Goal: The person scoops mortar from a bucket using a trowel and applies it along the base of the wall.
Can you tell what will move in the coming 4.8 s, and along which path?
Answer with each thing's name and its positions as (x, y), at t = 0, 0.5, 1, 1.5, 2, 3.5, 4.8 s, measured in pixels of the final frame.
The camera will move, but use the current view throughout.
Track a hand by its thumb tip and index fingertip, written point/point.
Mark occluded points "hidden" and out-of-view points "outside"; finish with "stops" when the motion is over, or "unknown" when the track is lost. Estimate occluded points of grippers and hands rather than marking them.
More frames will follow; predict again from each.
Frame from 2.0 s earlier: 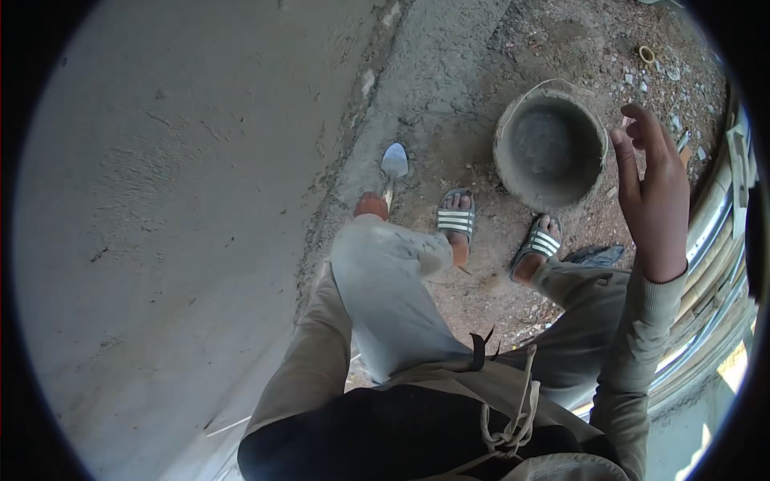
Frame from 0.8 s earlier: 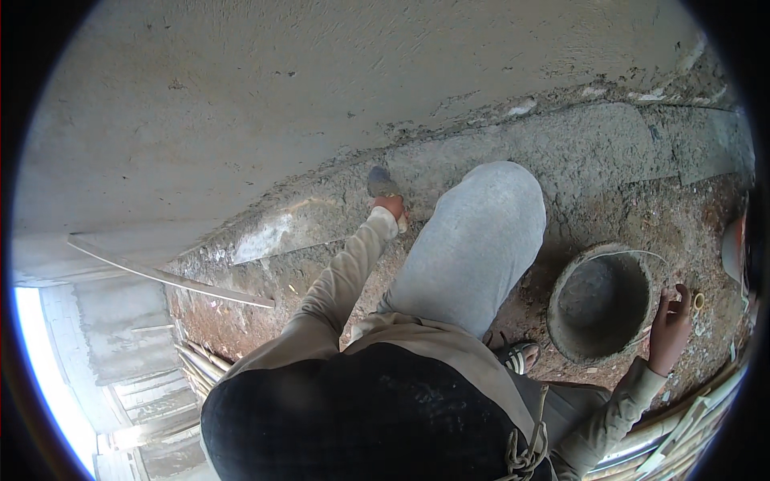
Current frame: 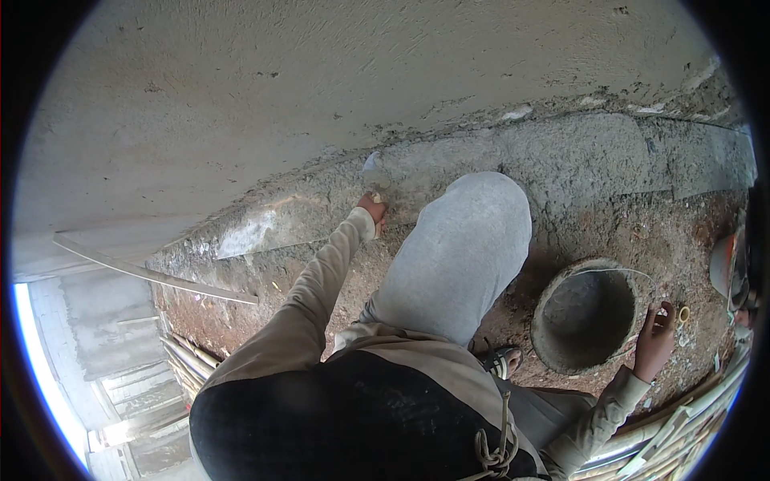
steel trowel with wooden handle: (375, 179) (397, 176) (400, 175) (562, 214) (376, 187) (507, 142) (431, 172)
grey mortar-coated bucket: (585, 316) (579, 319) (582, 276) (584, 278) (602, 290) (604, 294) (658, 316)
left hand: (387, 206)/(383, 200) (407, 202)/(402, 196) (408, 196)/(398, 179) (519, 210)/(531, 195) (389, 218)/(376, 207) (487, 187)/(483, 166) (436, 217)/(429, 209)
right hand: (654, 309)/(666, 302) (632, 304)/(633, 314) (635, 302)/(622, 306) (630, 296)/(618, 314) (650, 311)/(650, 317) (643, 312)/(667, 321) (657, 360)/(653, 361)

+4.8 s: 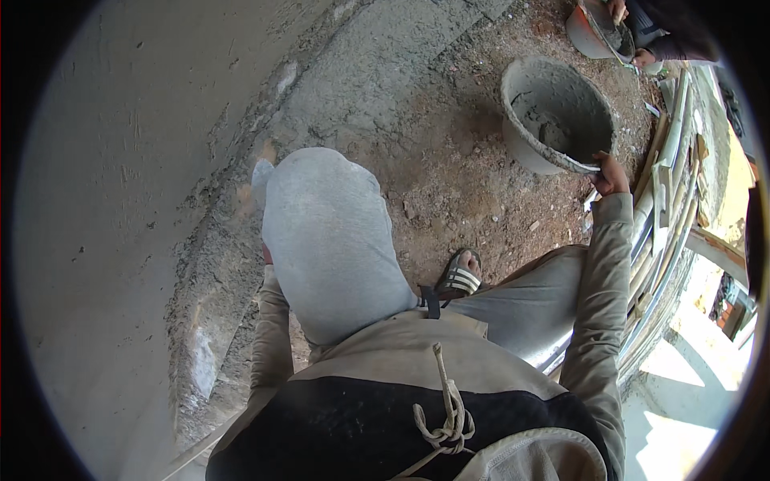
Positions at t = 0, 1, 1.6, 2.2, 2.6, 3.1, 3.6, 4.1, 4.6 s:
steel trowel with wooden handle: (261, 190) (284, 186) (302, 182) (301, 151) (314, 96) (337, 28) (299, 155) (307, 146) (311, 130)
grey mortar-coated bucket: (556, 118) (482, 101) stops
left hand: (296, 219)/(288, 218) (312, 209)/(296, 209) (331, 203)/(315, 205) (317, 157)/(303, 160) (324, 141)/(305, 131) (335, 85)/(321, 75) (296, 172)/(289, 176) (314, 156)/(309, 162) (321, 150)/(317, 149)
right hand: (591, 150)/(589, 154) (537, 188)/(545, 181) (542, 187)/(556, 178) (538, 190)/(554, 180) (517, 186)/(539, 173) (508, 197)/(533, 175) (494, 190)/(513, 169) (503, 171)/(526, 165) (517, 173)/(534, 169)

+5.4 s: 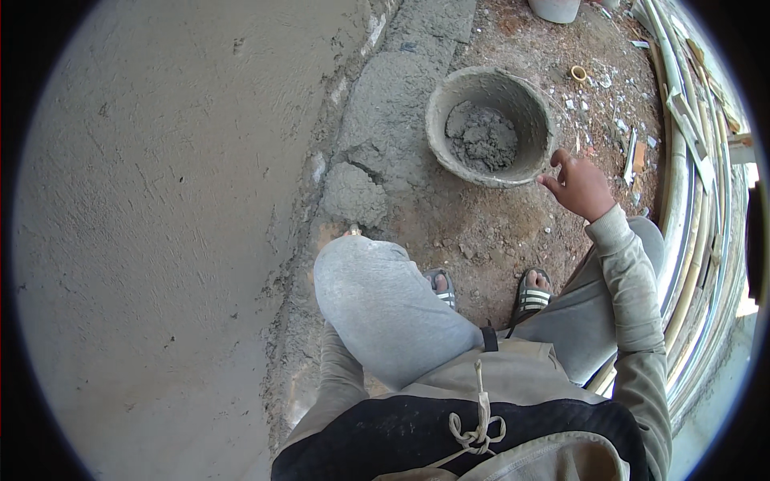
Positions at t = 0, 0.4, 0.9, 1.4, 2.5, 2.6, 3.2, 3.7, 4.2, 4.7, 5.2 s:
steel trowel with wooden handle: (354, 207) (354, 156) (422, 47) (329, 245) (388, 182) (389, 180) (373, 128) (331, 90) (332, 274) (328, 236) (345, 224)
left hand: (361, 243)/(354, 236) (356, 209)/(353, 195) (406, 109)/(394, 78) (352, 267)/(340, 264) (400, 206)/(392, 196) (401, 208)/(393, 198) (370, 173)/(363, 157) (351, 146)/(337, 135) (358, 294)/(346, 295) (352, 245)/(346, 251) (357, 238)/(354, 242)
right hand: (541, 180)/(559, 166) (526, 188)/(546, 172) (520, 197)/(538, 177) (532, 203)/(547, 176) (533, 189)/(551, 171) (536, 188)/(555, 172) (522, 189)/(540, 168) (534, 200)/(552, 175) (543, 199)/(550, 178) (551, 190)/(560, 174) (543, 196)/(553, 177)

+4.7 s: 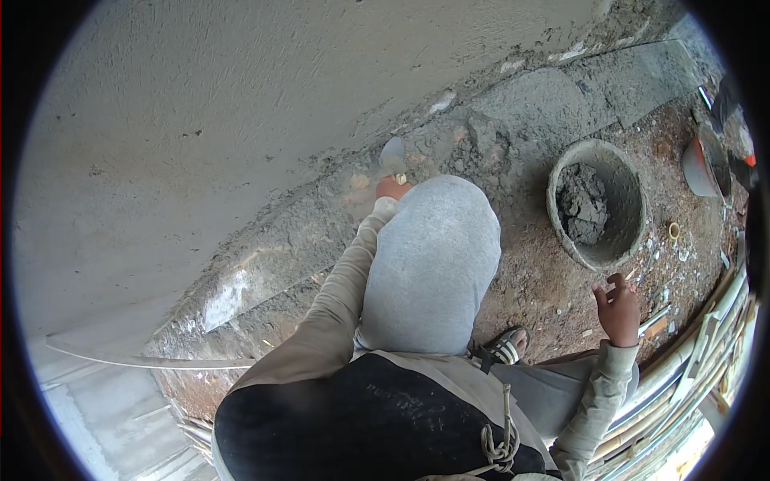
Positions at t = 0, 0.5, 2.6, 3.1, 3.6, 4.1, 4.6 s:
steel trowel with wooden handle: (393, 161) (411, 164) (486, 118) (559, 108) (462, 209) (464, 197) (464, 142)
left hand: (407, 184)/(396, 185) (411, 183)/(405, 183) (475, 151)/(473, 147) (513, 135)/(520, 113) (435, 211)/(431, 211) (441, 201)/(437, 202) (447, 144)/(442, 150)
right hand: (597, 288)/(611, 283) (590, 286)/(606, 280) (589, 279)/(607, 280) (581, 266)/(602, 266) stops

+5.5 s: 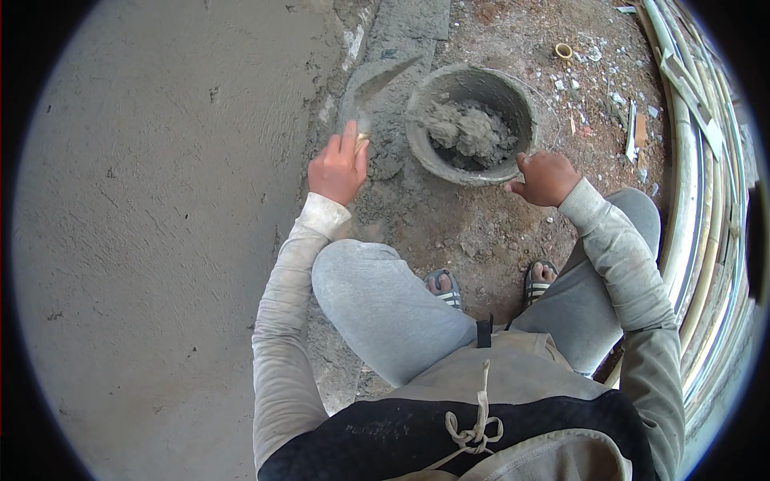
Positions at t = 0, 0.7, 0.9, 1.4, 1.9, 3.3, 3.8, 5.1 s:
steel trowel with wooden handle: (373, 89) (360, 215) (353, 202) (338, 163) (327, 121) (373, 165) (368, 166) (407, 184)
left hand: (368, 152)/(356, 126) (354, 231)/(354, 244) (344, 210)/(347, 226) (342, 190)/(337, 195) (336, 158)/(325, 153) (373, 178)/(378, 190) (374, 183)/(379, 192) (401, 202)/(402, 210)
right hand: (511, 189)/(529, 167) (512, 192)/(528, 169) (519, 193)/(535, 170) (517, 195)/(535, 172) (518, 196)/(534, 171) (520, 194)/(536, 179) (532, 191)/(547, 170) (524, 202)/(537, 177)

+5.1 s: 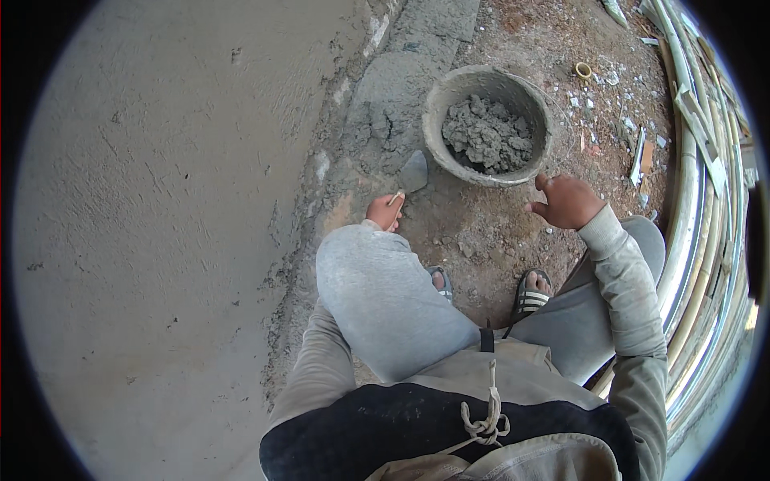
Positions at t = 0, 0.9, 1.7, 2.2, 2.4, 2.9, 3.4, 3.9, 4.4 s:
steel trowel with wooden handle: (411, 178) (381, 146) (378, 140) (441, 55) (460, 135) (480, 113) (365, 89) (376, 152) (363, 136)
left hand: (403, 196)/(403, 204) (382, 157)/(383, 171) (375, 162)/(377, 167) (407, 112)/(408, 84) (437, 161)/(442, 144) (451, 150)/(451, 135) (350, 124)/(339, 116) (374, 162)/(377, 176) (370, 149)/(373, 158)
right hand: (530, 208)/(545, 187) (537, 204)/(552, 185) (532, 205)/(547, 185) (531, 208)/(547, 187) (521, 209)/(538, 186) (525, 212)/(541, 185) (535, 221)/(549, 192) (550, 207)/(562, 184) (550, 210)/(565, 191)

